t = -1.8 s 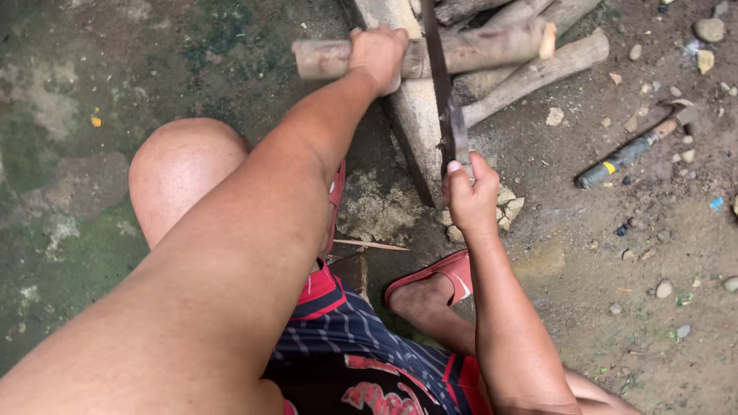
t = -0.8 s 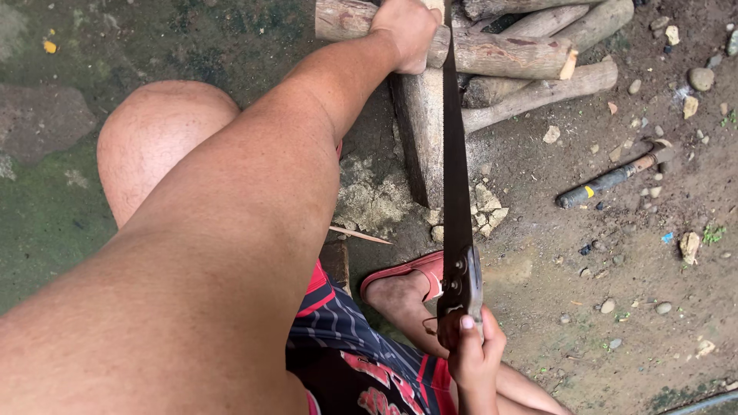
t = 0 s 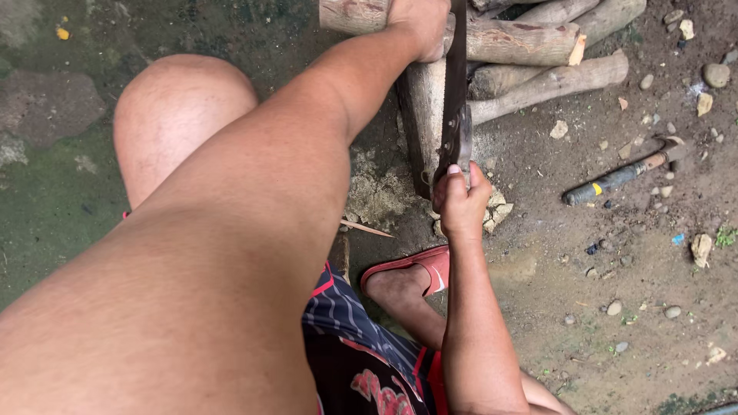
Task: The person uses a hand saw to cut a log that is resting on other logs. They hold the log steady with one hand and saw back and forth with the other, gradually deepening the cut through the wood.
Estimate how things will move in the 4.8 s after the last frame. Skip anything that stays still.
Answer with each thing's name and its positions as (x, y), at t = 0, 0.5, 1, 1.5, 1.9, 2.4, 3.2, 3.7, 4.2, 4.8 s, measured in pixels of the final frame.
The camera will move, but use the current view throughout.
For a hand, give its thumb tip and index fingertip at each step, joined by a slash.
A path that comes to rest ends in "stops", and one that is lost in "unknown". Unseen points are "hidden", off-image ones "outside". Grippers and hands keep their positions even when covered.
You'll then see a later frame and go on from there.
hand saw with dark blade: (457, 81) (458, 194) (460, 72) (457, 90) (461, 172) (454, 87) (458, 182) (461, 81) (458, 76) (456, 184)
left hand: (423, 41)/(422, 25) (424, 44)/(425, 26) (420, 48)/(426, 18) (429, 47)/(432, 21) (423, 47)/(426, 29) (426, 46)/(436, 17) (429, 48)/(433, 32) (426, 54)/(431, 30) (420, 48)/(427, 27) (422, 49)/(426, 23)
right hand: (453, 167)/(448, 176) (462, 316)/(453, 323) (462, 158)/(458, 170) (455, 187)/(450, 200) (470, 289)/(462, 297) (449, 170)/(446, 184) (466, 302)/(456, 308) (461, 167)/(457, 182) (453, 149)/(448, 163) (467, 305)/(459, 313)

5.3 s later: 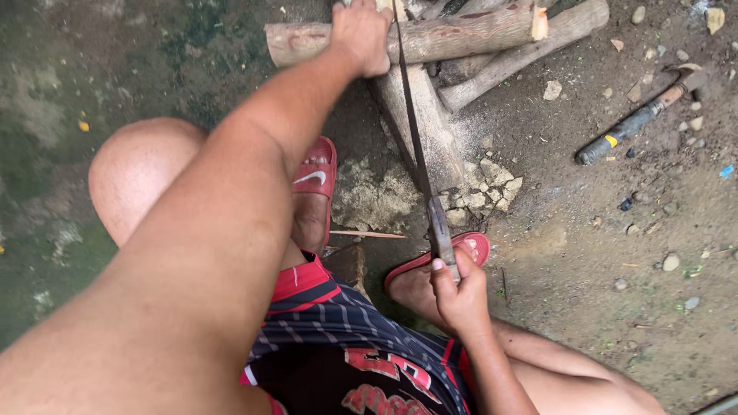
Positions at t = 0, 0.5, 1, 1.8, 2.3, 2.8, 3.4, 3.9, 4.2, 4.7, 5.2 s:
hand saw with dark blade: (419, 152) (435, 164) (441, 163) (455, 160) (471, 163) (431, 158) (427, 140) (409, 80) (411, 79) (397, 64) (426, 164)
log with reddish marks and a splintered end: (406, 41) (432, 47) (432, 47) (446, 44) (440, 32) (401, 23) (413, 27) (409, 29) (412, 28) (401, 32) (401, 30)
left hand: (372, 55)/(377, 22) (394, 69)/(401, 37) (395, 66)/(397, 32) (412, 67)/(407, 33) (404, 61)/(402, 31) (370, 46)/(370, 10) (377, 45)/(382, 16) (375, 44)/(379, 13) (371, 45)/(371, 29) (374, 42)/(375, 14) (375, 47)/(376, 14)
right hand: (440, 259)/(442, 267) (443, 281)/(446, 286) (453, 277)/(458, 286) (461, 282)/(463, 288) (494, 289)/(494, 300) (452, 268)/(455, 275) (458, 251)/(457, 262) (415, 170)/(419, 174) (416, 169)/(419, 178) (416, 154)/(417, 166) (453, 275)/(446, 283)

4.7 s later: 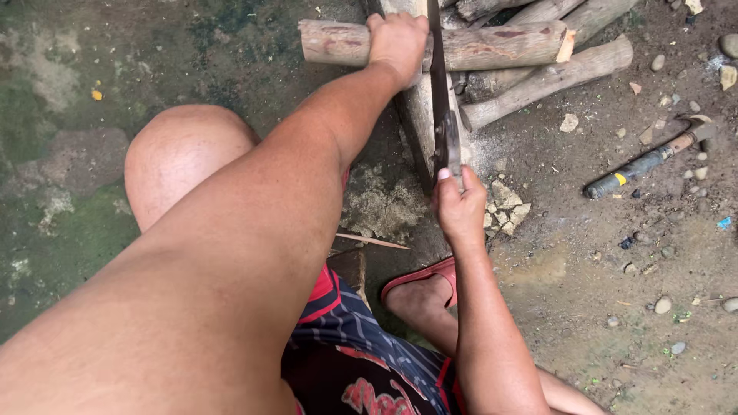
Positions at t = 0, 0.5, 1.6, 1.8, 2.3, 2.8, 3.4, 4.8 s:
hand saw with dark blade: (439, 81) (451, 181) (456, 192) (458, 169) (449, 172) (460, 170) (457, 175) (451, 79)
left hand: (410, 55)/(416, 29) (411, 61)/(417, 29) (412, 56)/(416, 30) (422, 55)/(423, 36) (415, 54)/(414, 44) (420, 56)/(418, 44) (419, 59)/(419, 47) (413, 66)/(419, 35)
right hand: (444, 170)/(442, 182) (467, 293)/(457, 300) (465, 306)/(459, 315) (471, 288)/(464, 296) (458, 288)/(453, 294) (463, 294)/(463, 295) (467, 297)/(463, 308) (453, 165)/(450, 178)

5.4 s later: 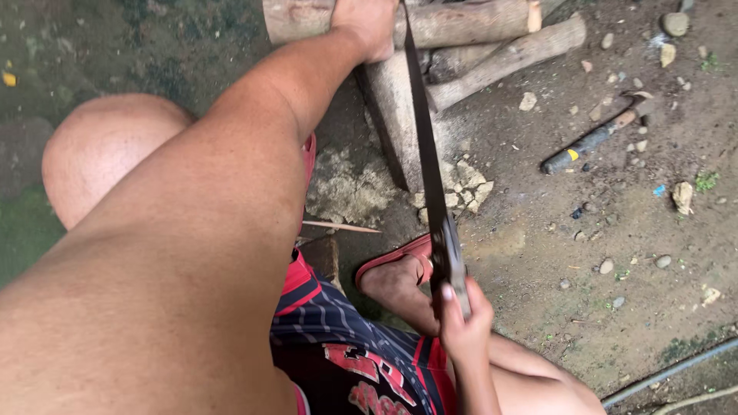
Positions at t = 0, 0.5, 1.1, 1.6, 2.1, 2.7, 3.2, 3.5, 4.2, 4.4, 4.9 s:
hand saw with dark blade: (430, 164) (428, 89) (420, 101) (421, 97) (417, 97) (426, 192) (409, 40) stops
log with reddish marks and a splintered end: (404, 24) (416, 28) (424, 44) (417, 36) (413, 30) (414, 34) (411, 35) (411, 29) (423, 35) (411, 32) (407, 26)
left hand: (384, 39)/(390, 14) (384, 42)/(392, 18) (377, 53)/(386, 19) (382, 53)/(386, 18) (374, 42)/(373, 10) (372, 41)/(375, 11) (373, 46)/(375, 14) (376, 37)/(378, 5) (376, 42)/(385, 11) (377, 43)/(380, 12) (383, 28)/(384, 2)
right hand: (448, 280)/(447, 288) (439, 186)/(439, 197) (423, 203)/(426, 209) (420, 198)/(419, 204) (419, 197)/(421, 205) (440, 316)/(439, 324) (415, 140)/(414, 151) (413, 126)/(415, 132) (401, 140)/(406, 149) (405, 142)/(406, 147) (407, 126)/(408, 136)

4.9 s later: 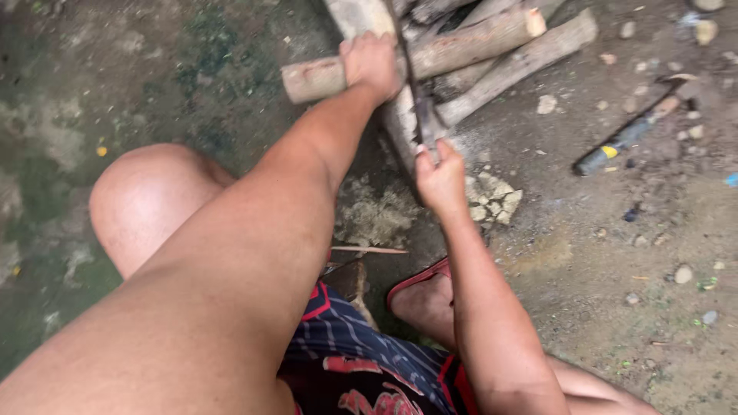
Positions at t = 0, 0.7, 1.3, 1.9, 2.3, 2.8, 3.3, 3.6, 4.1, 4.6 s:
hand saw with dark blade: (412, 75) (436, 115) (419, 119) (423, 125) (428, 137) (418, 108) (421, 136) (428, 192) (422, 111) (428, 141)
left hand: (391, 67)/(390, 45) (392, 80)/(388, 55) (378, 84)/(383, 54) (378, 81)/(378, 56) (375, 69)/(378, 49) (380, 73)/(383, 54) stops
right hand: (423, 152)/(426, 160) (449, 210)/(453, 217) (432, 215)/(438, 221) (429, 217)/(433, 223) (439, 234)/(443, 239) (432, 210)/(437, 218) (434, 233)/(439, 238) (446, 304)/(451, 308) (434, 208)/(439, 216) (446, 242)/(451, 252)

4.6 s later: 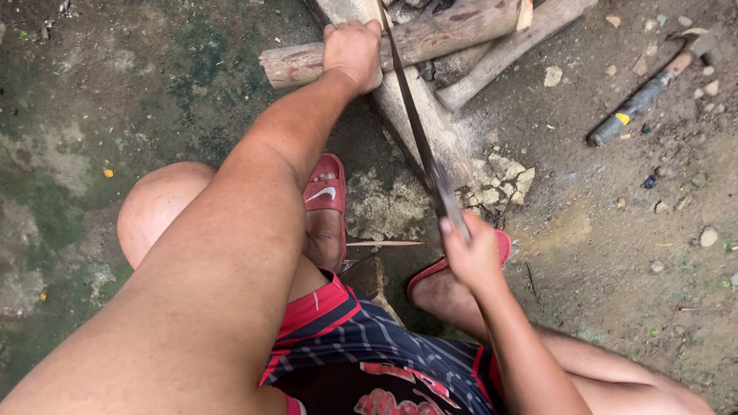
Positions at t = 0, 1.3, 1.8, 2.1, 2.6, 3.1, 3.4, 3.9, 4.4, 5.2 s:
hand saw with dark blade: (416, 127) (407, 104) (418, 108) (419, 104) (451, 182) (412, 105) (407, 99) (404, 105) (406, 84) (411, 98)
log with reddish marks and a splintered end: (394, 46) (395, 54) (411, 52) (406, 47) (400, 46) (401, 51) (401, 49) (400, 60) (399, 39) (399, 40)
left hand: (362, 66)/(363, 41) (366, 72)/(367, 44) (376, 74)/(374, 49) (378, 71)/(373, 43) (375, 73)/(368, 41) (374, 76)/(371, 43) (372, 63)/(370, 37) (374, 80)/(370, 51) (368, 60)/(366, 33) (365, 61)/(363, 37)
right hand: (445, 227)/(452, 236) (434, 192)/(436, 201) (445, 206)/(450, 212) (450, 196)/(451, 204) (489, 302)/(488, 311) (439, 191)/(441, 199) (433, 182)/(436, 192) (433, 194)/(437, 199) (434, 174)/(435, 185) (440, 194)/(443, 204)

